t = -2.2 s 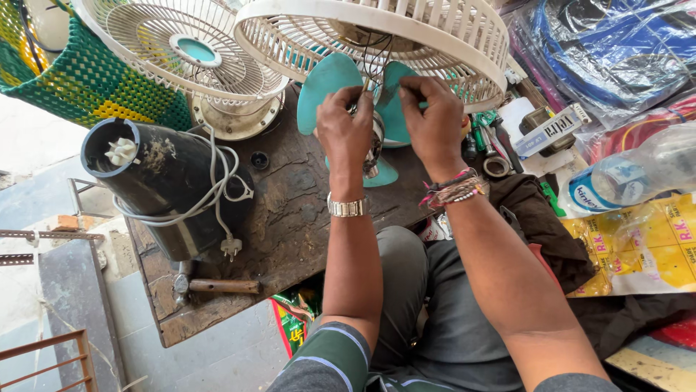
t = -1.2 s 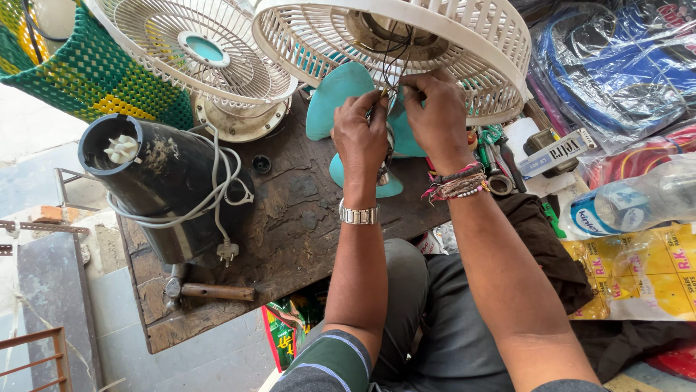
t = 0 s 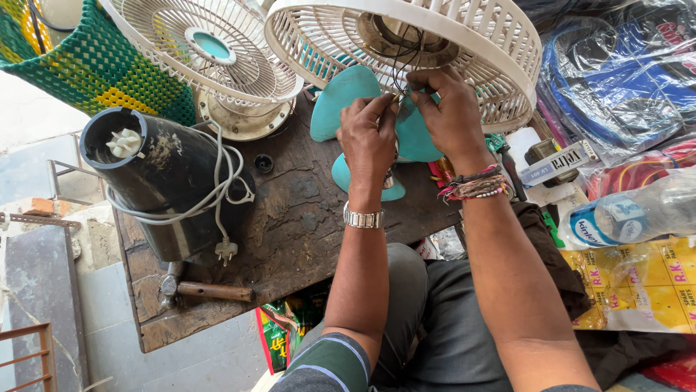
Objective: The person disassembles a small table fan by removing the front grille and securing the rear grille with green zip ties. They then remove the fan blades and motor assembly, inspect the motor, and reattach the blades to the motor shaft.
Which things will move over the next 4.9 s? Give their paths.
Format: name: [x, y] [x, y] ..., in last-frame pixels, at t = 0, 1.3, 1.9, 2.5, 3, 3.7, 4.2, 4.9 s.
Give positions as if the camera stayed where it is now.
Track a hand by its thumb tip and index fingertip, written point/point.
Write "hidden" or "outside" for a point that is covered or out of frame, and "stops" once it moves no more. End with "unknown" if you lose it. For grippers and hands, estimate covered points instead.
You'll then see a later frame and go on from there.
right hand: [414, 94]/[413, 79] [404, 82]/[418, 88] [416, 94]/[417, 83] [403, 90]/[414, 88] [410, 93]/[420, 96] [416, 99]/[416, 87] [413, 101]/[411, 87] [407, 97]/[416, 95]

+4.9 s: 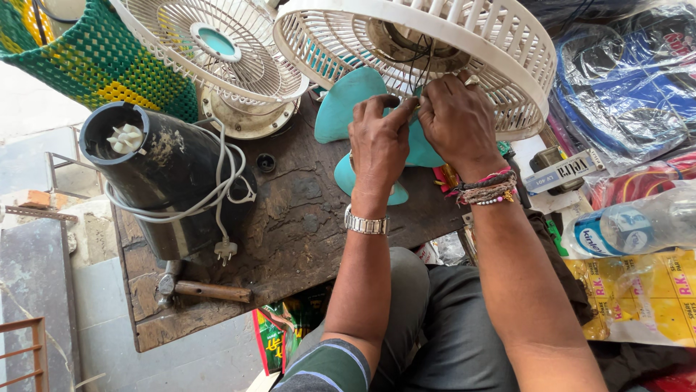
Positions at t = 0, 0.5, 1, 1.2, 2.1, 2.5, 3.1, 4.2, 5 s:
thin black fan motor wires: [419, 72] [420, 71] [419, 71] [419, 70] [418, 71] [415, 74] [417, 72] [417, 101] [417, 101]
dark brown cloth: [557, 261] [557, 261] [557, 261] [557, 261] [557, 261] [557, 261] [557, 261] [542, 244] [667, 212]
left hand: [405, 117]/[416, 98] [404, 118]/[417, 98] [405, 116]/[415, 98] [406, 117]/[417, 99] [405, 113]/[410, 98] [403, 109]/[398, 103] [398, 99]/[383, 86] [289, 122]/[335, 87] [294, 120]/[338, 90]
right hand: [421, 99]/[430, 98] [430, 91]/[431, 111] [422, 98]/[430, 97] [423, 96]/[434, 98] [425, 95]/[425, 88] [415, 106]/[418, 102] [427, 100]/[423, 103] [532, 270]/[560, 245] [687, 261]/outside

